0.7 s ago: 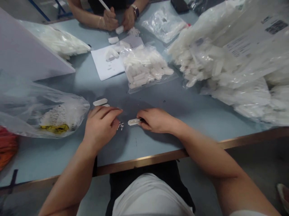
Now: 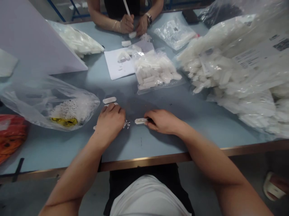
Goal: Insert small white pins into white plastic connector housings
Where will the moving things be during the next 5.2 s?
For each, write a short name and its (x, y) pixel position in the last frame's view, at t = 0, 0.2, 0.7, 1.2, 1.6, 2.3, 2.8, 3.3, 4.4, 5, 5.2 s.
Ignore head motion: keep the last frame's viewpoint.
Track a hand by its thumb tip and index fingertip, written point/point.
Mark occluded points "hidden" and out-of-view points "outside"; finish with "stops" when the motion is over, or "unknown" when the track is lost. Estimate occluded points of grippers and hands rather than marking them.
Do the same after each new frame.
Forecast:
left hand: (123, 114)/(123, 118) (122, 114)/(122, 116) (125, 116)/(126, 117) (135, 121)/(138, 120) (136, 120)/(140, 118) (140, 123)/(145, 118) (135, 121)/(140, 118) (126, 115)/(132, 112) (123, 117)/(122, 118) (135, 120)/(136, 122) (136, 119)/(137, 121)

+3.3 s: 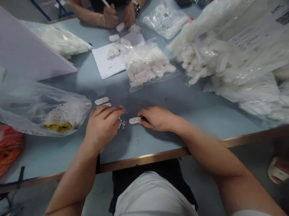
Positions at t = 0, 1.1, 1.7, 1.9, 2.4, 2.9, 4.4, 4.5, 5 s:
left hand: (118, 116)/(124, 112) (116, 118)/(116, 119) (128, 120)/(130, 122) (129, 119)/(131, 120) (131, 122)/(133, 121) (128, 123)/(132, 122) (120, 123)/(121, 124) (120, 122)/(122, 123) (128, 119)/(131, 120)

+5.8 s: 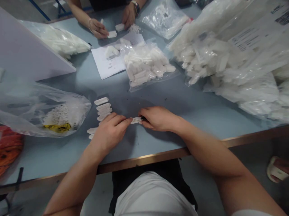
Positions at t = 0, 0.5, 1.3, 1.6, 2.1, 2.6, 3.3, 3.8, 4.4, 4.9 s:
left hand: (127, 123)/(131, 120) (126, 123)/(130, 120) (126, 125)/(130, 123) (121, 119)/(124, 117) (122, 124)/(121, 126) (124, 123)/(124, 124) (135, 120)/(138, 121) (136, 121)/(138, 121) (135, 121)/(138, 119) (136, 123)/(140, 121)

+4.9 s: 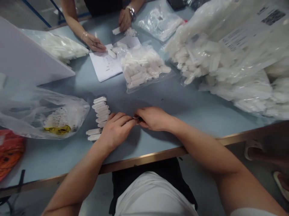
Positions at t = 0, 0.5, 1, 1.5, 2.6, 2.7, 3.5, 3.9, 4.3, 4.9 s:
black tweezers: (140, 119) (142, 117) (142, 118) (140, 119) (140, 119) (140, 119) (150, 107) (145, 111) (147, 111) (147, 113)
left hand: (133, 123)/(137, 121) (115, 120)/(116, 120) (116, 120)/(117, 121) (129, 121)/(133, 121) (133, 122)/(137, 121) (133, 121)/(136, 119) (130, 125)/(128, 115) (131, 124)/(128, 119) stops
right hand: (138, 122)/(137, 118) (140, 120)/(138, 118) (139, 121)/(137, 118) (139, 121)/(138, 118) (139, 121)/(138, 118) (139, 121)/(138, 118) (140, 106)/(137, 106) (137, 108)/(138, 115) (139, 114)/(141, 115) (139, 117)/(140, 118)

